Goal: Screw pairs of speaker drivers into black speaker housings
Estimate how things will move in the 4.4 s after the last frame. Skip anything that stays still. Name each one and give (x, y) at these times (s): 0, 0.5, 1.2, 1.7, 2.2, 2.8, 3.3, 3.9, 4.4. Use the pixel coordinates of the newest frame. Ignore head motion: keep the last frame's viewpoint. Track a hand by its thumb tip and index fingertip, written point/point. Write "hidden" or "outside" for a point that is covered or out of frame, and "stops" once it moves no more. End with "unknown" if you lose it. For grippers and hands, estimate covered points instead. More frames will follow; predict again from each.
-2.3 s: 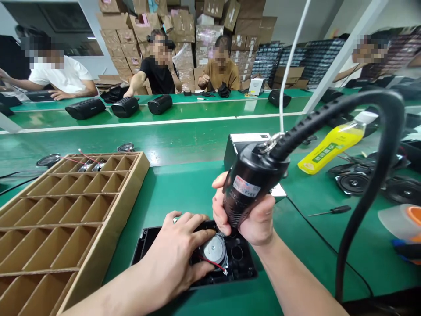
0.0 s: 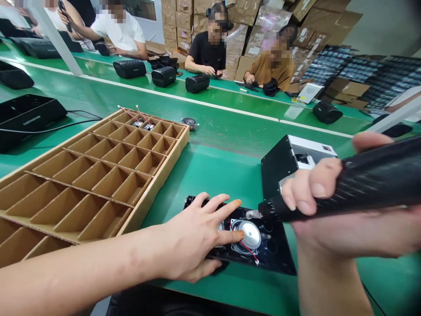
black electric screwdriver: (396, 184) (314, 168) (311, 171) (307, 169) outside outside (420, 164) (299, 155) (299, 160)
left hand: (218, 266)/(247, 235) (222, 269)/(247, 234) (222, 264)/(247, 234) (224, 266)/(248, 235) (221, 215)/(233, 205) (205, 229)/(224, 233) (202, 255)/(225, 233) (206, 254)/(225, 233) (205, 252)/(225, 234)

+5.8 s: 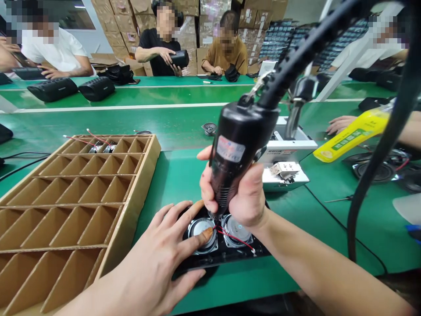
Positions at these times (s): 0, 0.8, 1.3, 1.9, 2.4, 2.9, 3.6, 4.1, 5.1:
black electric screwdriver: (230, 160) outside (349, 128) (210, 169) (210, 159) (193, 170) (188, 172) (197, 180) outside
left hand: (194, 263)/(214, 235) (192, 260)/(215, 230) (179, 267)/(209, 232) (185, 274)/(209, 234) (190, 274)/(210, 231) (185, 279)/(210, 233) (190, 279)/(211, 234) (195, 277)/(212, 234) (201, 234)/(213, 219)
right hand: (263, 164)/(204, 163) outside/(353, 85) unknown

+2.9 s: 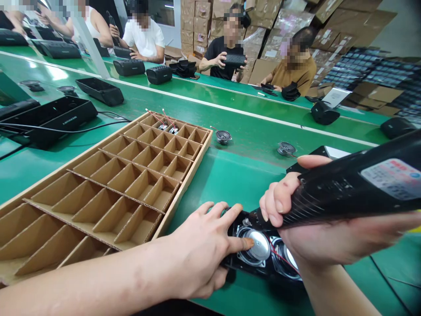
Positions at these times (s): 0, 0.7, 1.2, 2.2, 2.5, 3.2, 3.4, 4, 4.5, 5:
black electric screwdriver: (345, 189) (342, 189) (314, 195) hidden hidden hidden hidden hidden hidden hidden
left hand: (223, 274)/(255, 244) (229, 277)/(257, 245) (228, 277)/(254, 245) (236, 239)/(254, 231) (251, 238)/(281, 247) (253, 272)/(300, 262) (260, 277)/(304, 263) (263, 281)/(300, 262) (266, 283)/(299, 261) (265, 284)/(300, 262)

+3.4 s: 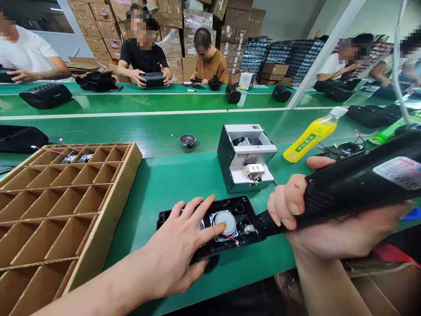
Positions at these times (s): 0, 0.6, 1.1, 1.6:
black electric screwdriver: (349, 186) (325, 187) stops
right hand: outside/(316, 161) (379, 192)/(295, 168) (397, 201)/(295, 168) (396, 202)/(294, 169)

